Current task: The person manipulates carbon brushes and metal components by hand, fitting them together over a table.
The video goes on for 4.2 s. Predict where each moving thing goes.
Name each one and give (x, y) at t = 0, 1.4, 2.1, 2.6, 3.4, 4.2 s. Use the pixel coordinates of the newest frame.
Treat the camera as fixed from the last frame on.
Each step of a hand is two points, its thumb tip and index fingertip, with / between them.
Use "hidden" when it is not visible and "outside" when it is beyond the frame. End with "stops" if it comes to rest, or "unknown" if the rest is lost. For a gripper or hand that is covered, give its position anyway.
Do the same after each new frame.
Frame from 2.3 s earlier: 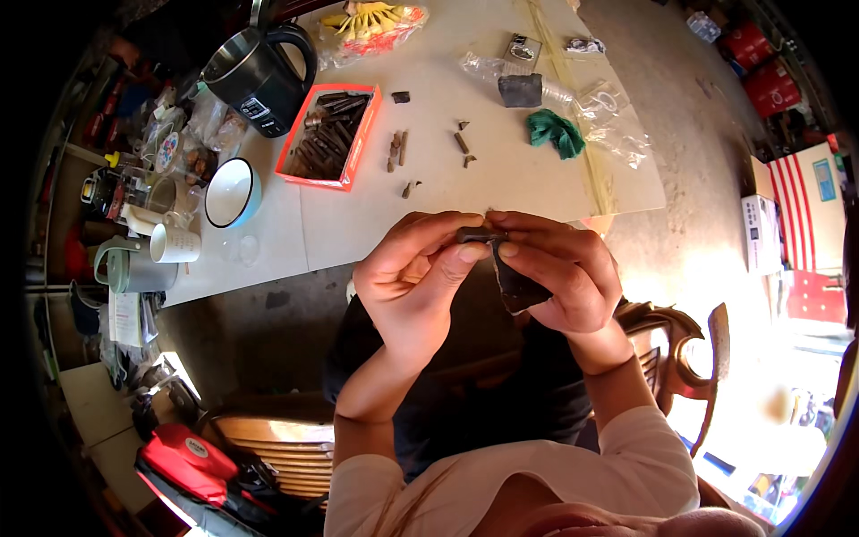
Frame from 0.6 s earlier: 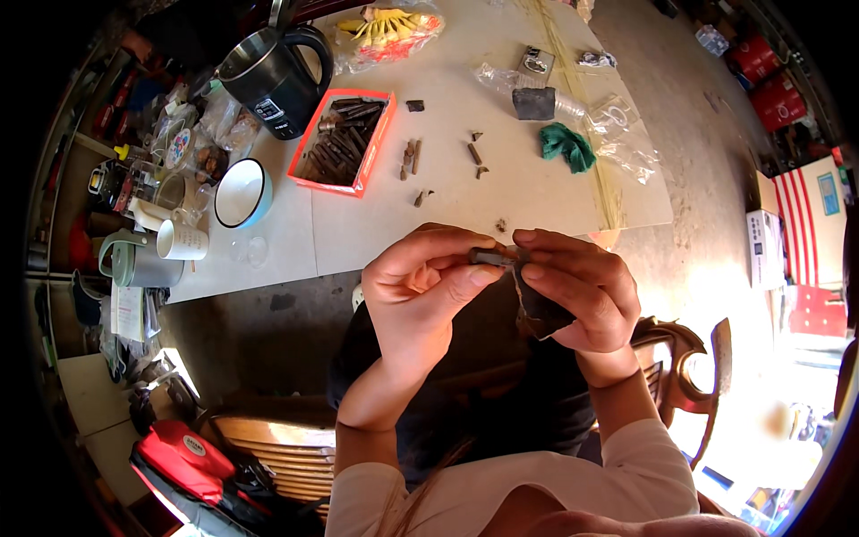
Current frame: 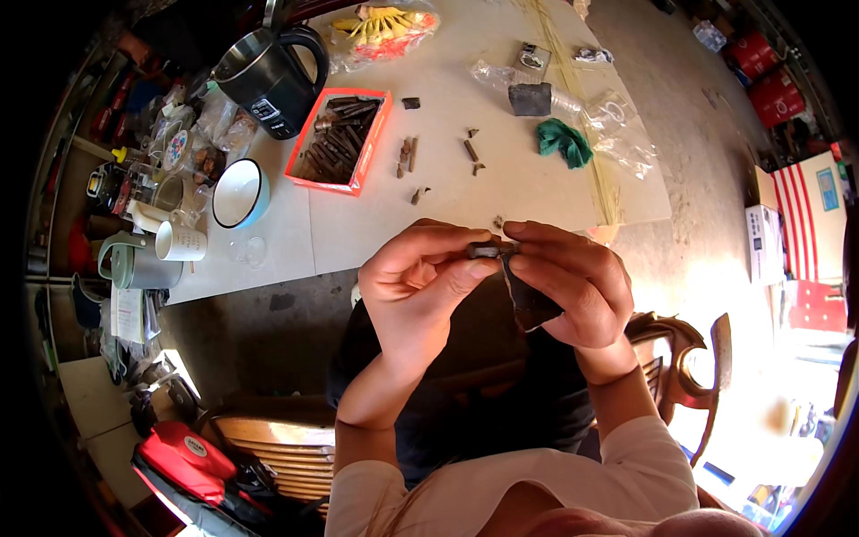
dark metal screwdriver bit: (487, 250) (482, 244) (474, 223) (448, 214) (463, 225) (431, 195)
dark sandpaper piece with tan backing: (530, 298) (552, 298) (520, 201) (500, 216) (503, 229) (519, 194)
left hand: (485, 269)/(471, 234) (467, 251)/(469, 225) (461, 219)/(478, 215) (469, 210)/(463, 210) (477, 233)/(472, 230) (432, 212)/(461, 172)
right hand: (516, 274)/(520, 253) (514, 273)/(538, 252) (518, 208)/(518, 205) (490, 229)/(498, 205) (513, 202)/(507, 199) (502, 202)/(504, 191)

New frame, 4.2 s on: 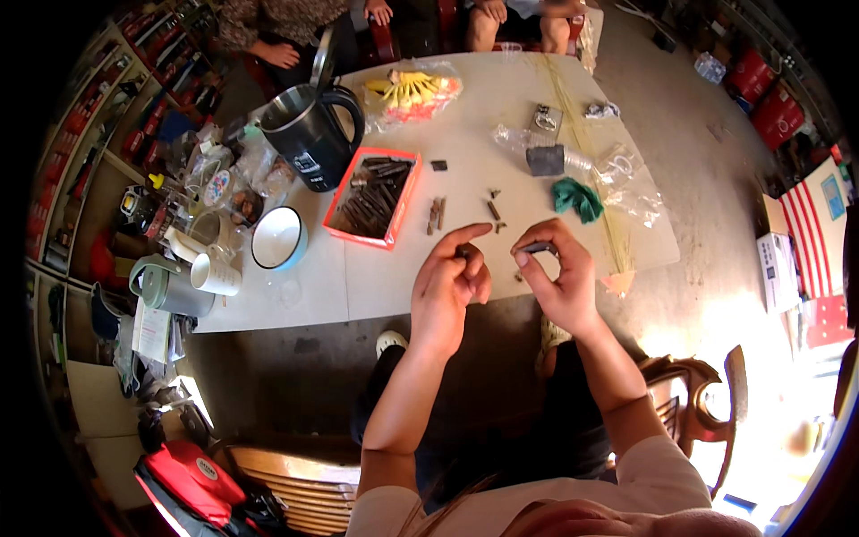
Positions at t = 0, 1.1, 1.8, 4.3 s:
dark metal screwdriver bit: (463, 251) (490, 254) (497, 253) (496, 259)
dark sandpaper piece with tan backing: (537, 250) (523, 252) (529, 257) (526, 267)
left hand: (464, 265)/(488, 231) (497, 265)/(496, 245) stops
right hand: (523, 257)/(524, 247) (505, 265)/(504, 252) (515, 261)/(512, 253) (514, 272)/(522, 258)

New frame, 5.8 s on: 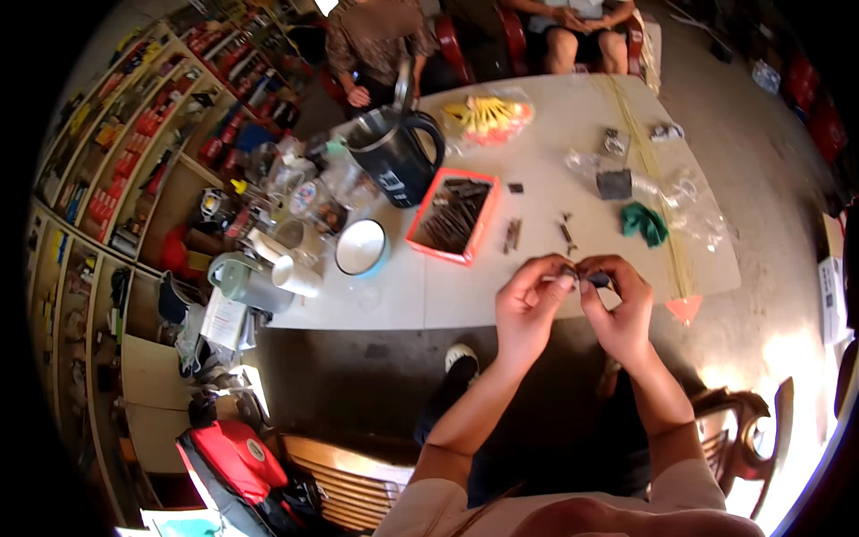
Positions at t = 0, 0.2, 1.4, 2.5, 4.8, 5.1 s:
dark metal screwdriver bit: (568, 273) (563, 274) (561, 278) (555, 273) (556, 258) (564, 261)
dark sandpaper piece with tan backing: (597, 279) (590, 274) (586, 265) (575, 266) (592, 262) (593, 259)
left hand: (566, 278)/(565, 259) (562, 282)/(558, 263) (557, 272)/(561, 270) (559, 274)/(560, 276) (551, 263)/(559, 256) (563, 269)/(567, 259)

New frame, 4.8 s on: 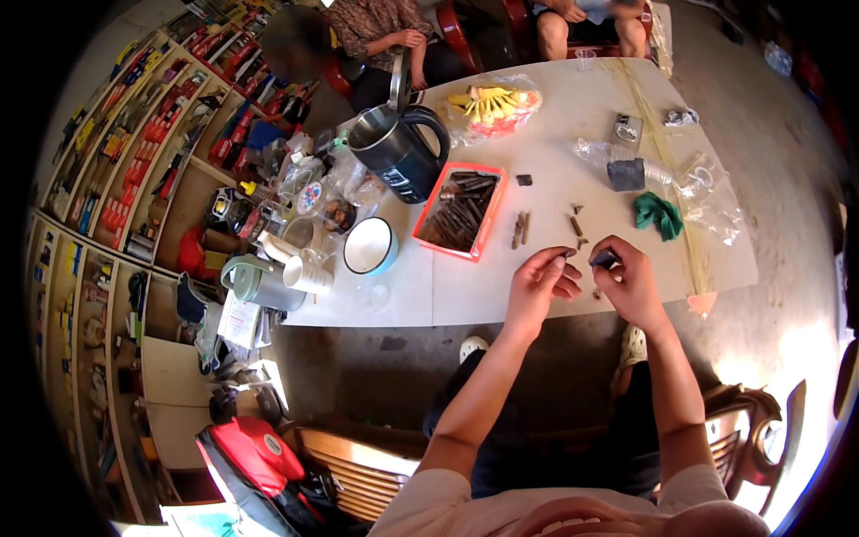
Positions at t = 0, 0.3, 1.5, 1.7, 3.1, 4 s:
dark metal screwdriver bit: (568, 254) (575, 258) (567, 267) stops
dark sandpaper piece with tan backing: (605, 259) (607, 257) (602, 268) (602, 268) (601, 277) (597, 277)
left hand: (562, 259)/(571, 252) (574, 266)/(579, 255) (557, 266)/(564, 246) (560, 270)/(566, 249) (567, 278)/(568, 260) (566, 277)/(568, 260)
right hand: (599, 270)/(596, 259) (598, 267)/(596, 254) (587, 276)/(591, 266) stops

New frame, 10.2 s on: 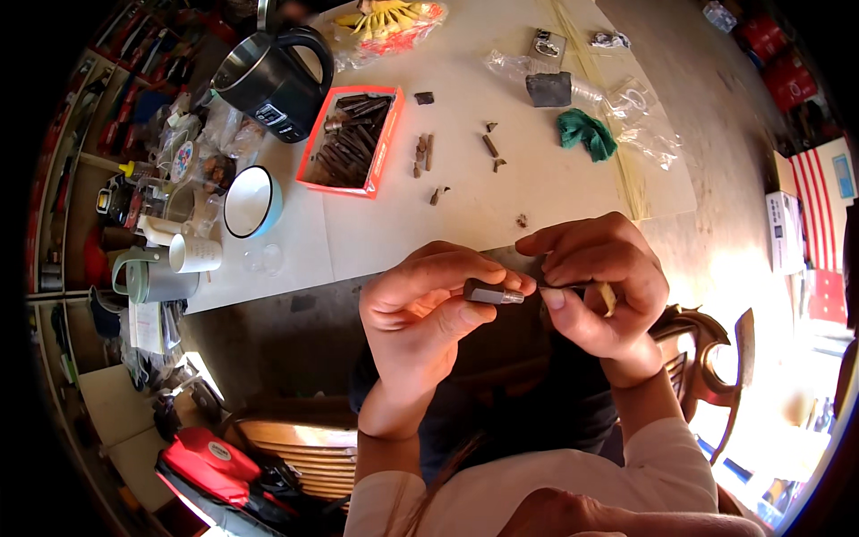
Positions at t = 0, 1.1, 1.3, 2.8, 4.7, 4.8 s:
dark metal screwdriver bit: (493, 293) (502, 257) (500, 255) (500, 229) stops
dark sandpaper piece with tan backing: (593, 294) (567, 280) (567, 278) (552, 255) (564, 254) (563, 254)
left hand: (485, 304)/(492, 270) (500, 267)/(496, 234) (498, 264)/(493, 231) (498, 239)/(491, 207) (487, 240)/(484, 205) (490, 240)/(485, 205)
right hand: (544, 290)/(556, 272) (530, 260)/(547, 244) (530, 259)/(546, 242) (525, 241)/(539, 220) stops

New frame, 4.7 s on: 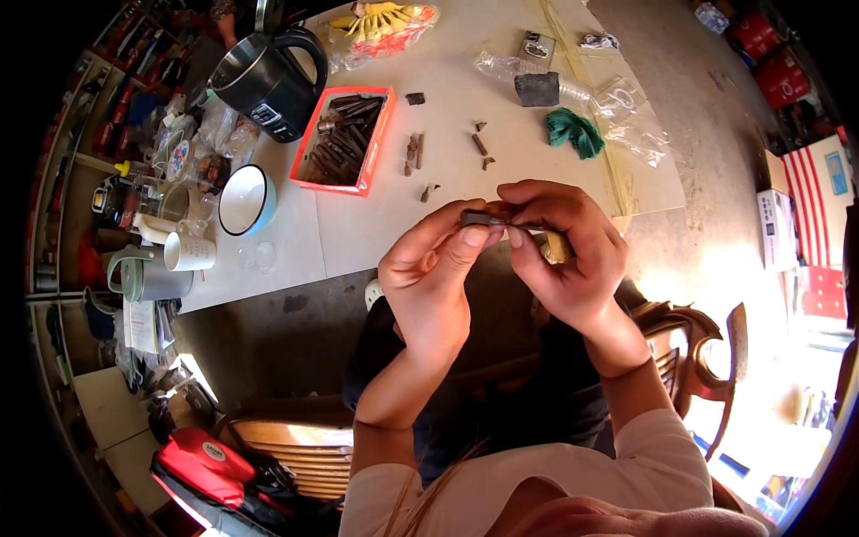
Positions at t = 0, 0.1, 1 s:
dark sandpaper piece with tan backing: (548, 242) (547, 242) (527, 252)

